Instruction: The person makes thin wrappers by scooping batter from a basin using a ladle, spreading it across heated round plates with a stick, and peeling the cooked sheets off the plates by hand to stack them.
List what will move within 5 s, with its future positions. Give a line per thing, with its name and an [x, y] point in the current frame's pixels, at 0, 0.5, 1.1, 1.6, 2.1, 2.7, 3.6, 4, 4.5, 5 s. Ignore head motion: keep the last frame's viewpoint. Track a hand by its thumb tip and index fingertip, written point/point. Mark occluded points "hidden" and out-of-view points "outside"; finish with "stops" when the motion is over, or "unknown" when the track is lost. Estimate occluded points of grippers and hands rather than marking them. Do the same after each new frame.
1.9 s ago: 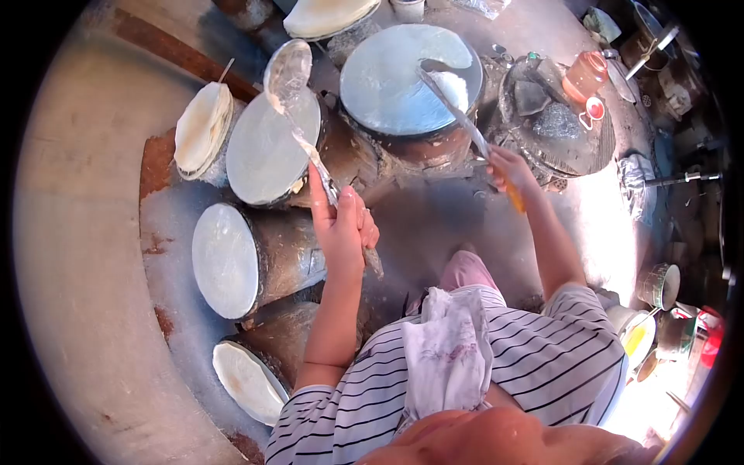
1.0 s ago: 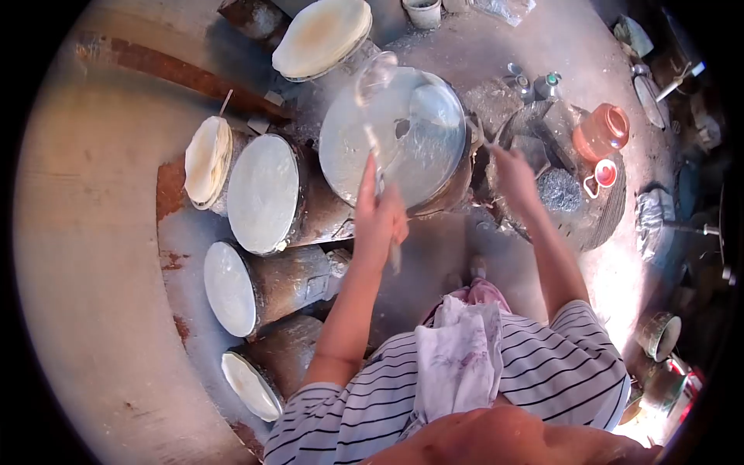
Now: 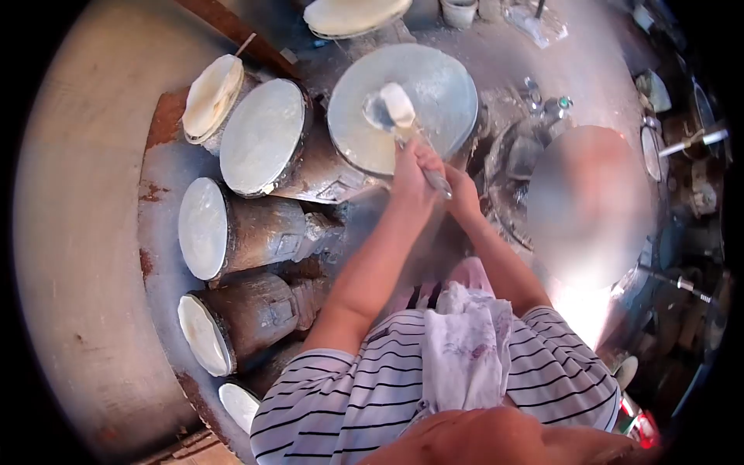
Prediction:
metal ladle: [409, 134] [327, 152] outside [369, 453] stops
long flat spreading stick: [487, 101] [514, 117] [268, 398] [279, 441] [201, 389] [187, 395] [166, 303] [152, 286] [172, 123] [214, 40]
thin round wrapper: [239, 407] [239, 407] [239, 407] [239, 407] [236, 421] [242, 407] [204, 334] [168, 326] [168, 212] [208, 92]
thin round wrapper: [205, 335] [205, 335] [205, 335] [205, 335] [205, 335] [205, 335] [179, 330] [168, 327] [167, 215] [211, 95]
left hand: [414, 137]/[412, 151] [339, 181]/[349, 208] outside [334, 463]/[341, 463] [245, 445]/[241, 447] [263, 422]/[257, 423] [210, 350]/[207, 348] [143, 349]/[140, 349] [120, 211]/[119, 211] [139, 111]/[135, 101]
right hand: [444, 180]/[443, 170] [471, 138]/[462, 131] [287, 372]/[283, 370] [265, 419]/[261, 421] [223, 390]/[225, 383] [209, 390]/[206, 385] [182, 295]/[182, 287] [155, 289]/[163, 291] [185, 172]/[192, 157] [223, 67]/[228, 61]

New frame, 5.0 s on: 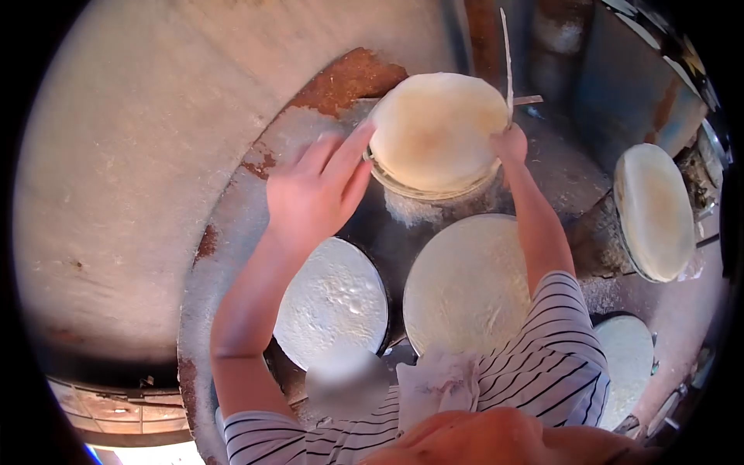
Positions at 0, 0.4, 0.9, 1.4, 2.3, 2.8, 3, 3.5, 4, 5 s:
long flat spreading stick: [508, 76] [389, 321] [284, 464] [237, 460] outside [283, 464] [516, 433] [704, 235] [592, 305] [572, 253]
thin round wrapper: outside outside outside outside outside [341, 448] [517, 352] [654, 213] [646, 220] [646, 220]
thin round wrapper: [467, 285] [467, 285] [467, 285] [467, 285] [467, 285] [467, 285] [467, 285] [467, 285] [467, 285] [484, 300]
left hand: [362, 161]/[370, 126] [305, 335]/[298, 318] outside outside outside [267, 438]/[270, 436] [407, 370]/[402, 352] [637, 221]/[636, 212] [422, 250]/[412, 237] [435, 232]/[433, 229]
right hand: [494, 130]/[504, 126] [501, 143]/[509, 140] [310, 457]/[301, 451] [258, 460]/[259, 458] outside outside [628, 360]/[635, 358] [679, 251]/[679, 249] [618, 345]/[621, 333] [602, 277]/[606, 261]

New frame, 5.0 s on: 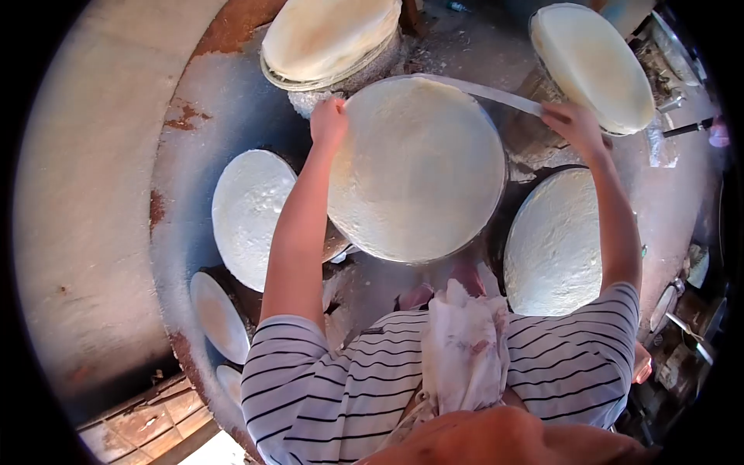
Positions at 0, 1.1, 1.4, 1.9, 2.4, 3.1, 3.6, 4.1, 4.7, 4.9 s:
metal ladle: [376, 442] [376, 442] [376, 442] [376, 442] [376, 442] [382, 454] [373, 444] outside outside outside
long flat spreading stick: [500, 96] hidden [668, 100] [619, 119] [296, 399] [352, 463] [360, 460] outside outside [268, 456]
thin round wrapper: [414, 169] [621, 18] [602, 64] stops
left hand: [341, 111]/[340, 109] [589, 4]/outside [569, 66]/[570, 65] [394, 242]/[384, 221] [331, 459]/[336, 460] outside [367, 454]/[370, 456] outside outside outside
right hand: [546, 119]/[547, 102] [694, 88]/[695, 86] [645, 115]/[646, 113] [604, 149]/[598, 148] [331, 397]/[331, 401] [343, 460]/[345, 458] [358, 458]/[359, 455] outside outside [292, 461]/[284, 455]

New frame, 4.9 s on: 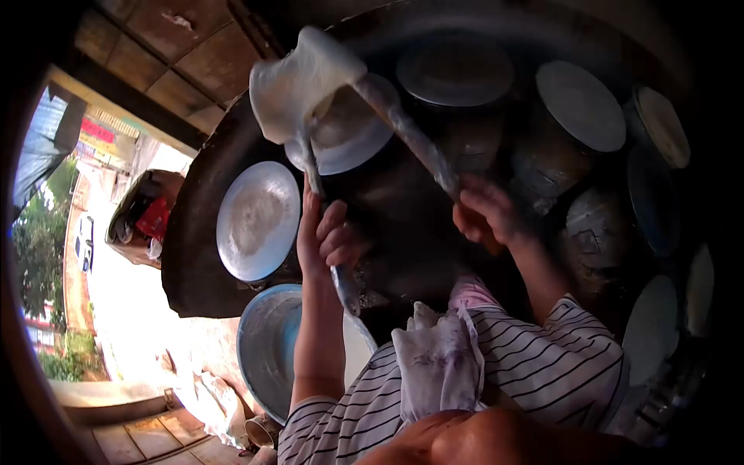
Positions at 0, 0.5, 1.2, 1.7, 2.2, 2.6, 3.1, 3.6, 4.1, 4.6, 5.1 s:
metal ladle: [312, 174] [507, 41] [459, 31] [419, 40] [424, 55] [447, 27] [438, 30] [439, 50] [435, 69] [421, 53] [397, 64]
long flat spreading stick: [418, 145] [529, 100] [492, 54] [499, 56] [465, 46] [481, 36] [464, 37] [458, 52] [490, 58] [432, 95] [465, 108]
left hand: [311, 195]/[314, 228] [494, 43]/[491, 48] [451, 33]/[452, 34] [411, 47]/[409, 54] [418, 63]/[421, 73] [454, 38]/[462, 51] [451, 38]/[463, 51] [438, 49]/[447, 56] [438, 70]/[445, 78] [410, 63]/[413, 77] [392, 74]/[387, 94]
right hand: [464, 194]/[442, 176] [533, 126]/[534, 119] [503, 86]/[501, 74] [511, 87]/[507, 77] [484, 69]/[478, 63] [503, 58]/[495, 54] [493, 51]/[483, 45] [480, 52]/[470, 48] [518, 64]/[507, 59] [443, 110]/[442, 108] [460, 119]/[464, 116]

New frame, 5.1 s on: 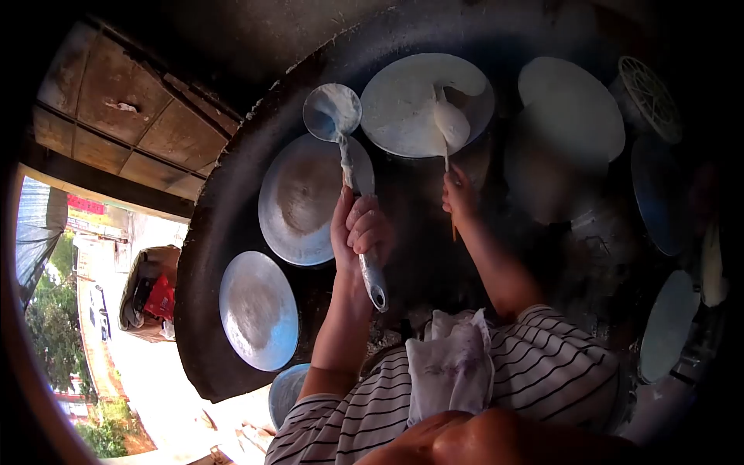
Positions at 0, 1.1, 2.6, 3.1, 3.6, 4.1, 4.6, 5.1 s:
metal ladle: [348, 174] [461, 72] [308, 142] [324, 170] [299, 166] [285, 183] [267, 214] [258, 237]
long flat spreading stick: [446, 157] [509, 106] [433, 123] [384, 164] [343, 153] [332, 167] [333, 161] [301, 170]
left hand: [346, 182]/[346, 214] [450, 74]/[451, 85] [298, 130]/[298, 153] [320, 169]/[320, 184] [292, 159]/[290, 174] [290, 183]/[285, 172] [275, 216]/[266, 208] [264, 246]/[272, 261]
right hand: [443, 173]/[447, 165] [530, 127]/[525, 116] [464, 153]/[461, 138] [398, 190]/[400, 174] [381, 189]/[370, 178] [367, 203]/[357, 192] [371, 186]/[360, 177] [337, 176]/[326, 175]

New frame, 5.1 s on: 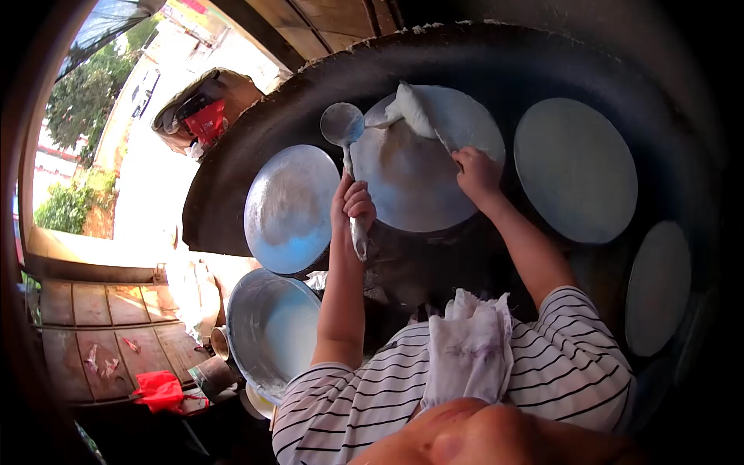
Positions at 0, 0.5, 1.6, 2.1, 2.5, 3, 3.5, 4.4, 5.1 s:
metal ladle: [348, 166] [371, 187] [388, 230] [349, 239] [272, 289] [279, 282] [367, 209] [413, 167] [407, 210]
long flat spreading stick: [436, 130] [440, 114] [432, 146] [489, 196] [387, 253] [424, 264] [449, 256] [472, 195] [431, 202]
left hand: [347, 179]/[345, 200] [368, 194]/[378, 217] [399, 235]/[383, 222] [350, 268]/[342, 231] [274, 299]/[272, 276] [282, 301]/[283, 271] [369, 221]/[377, 192] [409, 171]/[417, 165] [414, 208]/[414, 218]
right hand: [464, 166]/[454, 155] [478, 129]/[467, 125] [491, 144]/[475, 140] [525, 236]/[520, 224] [387, 275]/[392, 266] [426, 294]/[430, 279] [483, 277]/[479, 262] [487, 233]/[491, 217] [446, 238]/[446, 228]

